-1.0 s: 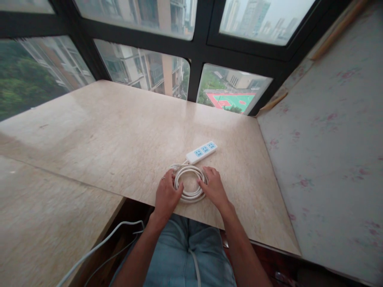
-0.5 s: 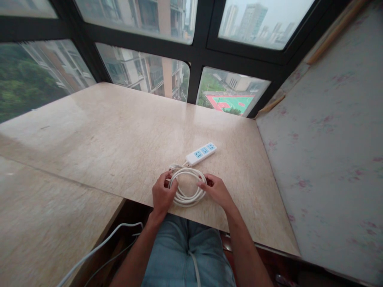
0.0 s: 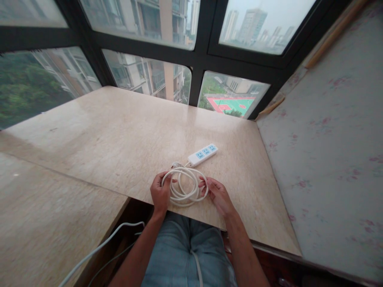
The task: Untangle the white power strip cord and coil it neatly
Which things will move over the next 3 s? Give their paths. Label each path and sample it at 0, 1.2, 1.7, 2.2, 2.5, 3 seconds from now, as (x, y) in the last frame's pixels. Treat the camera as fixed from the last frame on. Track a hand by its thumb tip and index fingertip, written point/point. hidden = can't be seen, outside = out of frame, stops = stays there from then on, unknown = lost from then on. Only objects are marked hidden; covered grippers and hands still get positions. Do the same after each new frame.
white power strip with cord: (189, 172) (197, 169) (202, 170) stops
left hand: (170, 174)/(170, 174) (148, 173)/(150, 171) (124, 164)/(123, 163) (157, 164)/(155, 162) (164, 173)/(163, 168) (161, 171)/(164, 171)
right hand: (207, 181)/(200, 178) (260, 185)/(257, 184) (273, 179)/(276, 188) (252, 186)/(252, 180) (227, 183)/(224, 176) (214, 170)/(215, 172)

